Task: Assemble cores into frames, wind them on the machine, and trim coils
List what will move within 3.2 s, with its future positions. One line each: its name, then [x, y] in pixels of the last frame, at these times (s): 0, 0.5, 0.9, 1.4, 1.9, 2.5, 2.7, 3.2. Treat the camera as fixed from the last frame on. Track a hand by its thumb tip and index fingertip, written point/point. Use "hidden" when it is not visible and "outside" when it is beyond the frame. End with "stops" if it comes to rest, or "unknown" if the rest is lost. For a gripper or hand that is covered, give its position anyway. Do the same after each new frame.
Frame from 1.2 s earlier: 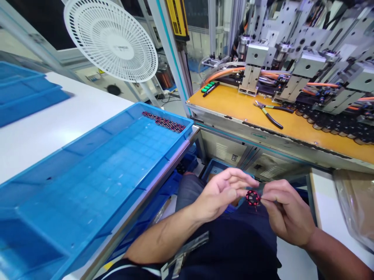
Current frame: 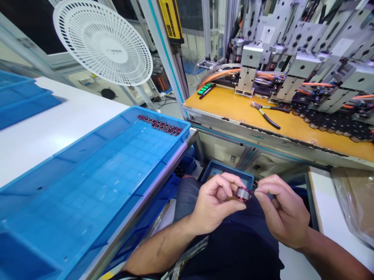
small stator core with red wire windings: [244, 194] [244, 192] [256, 187] [246, 188] [238, 191] [238, 196] [234, 189] [215, 178]
wire cutters with green and black handles: [266, 113] [266, 113] [266, 113] [266, 113] [266, 113] [266, 113] [266, 113] [275, 157]
left hand: [246, 210]/[231, 198] [247, 209]/[243, 195] [232, 175]/[233, 168] [249, 197]/[250, 183] [240, 199]/[246, 191] [237, 208]/[245, 206] [231, 199]/[238, 195] [217, 185]/[221, 181]
right hand: [258, 194]/[257, 197] [248, 202]/[248, 203] [254, 189]/[257, 183] [249, 204]/[251, 191] [270, 192]/[269, 193] [258, 172]/[260, 175] [264, 115]/[270, 108] [273, 169]/[270, 149]

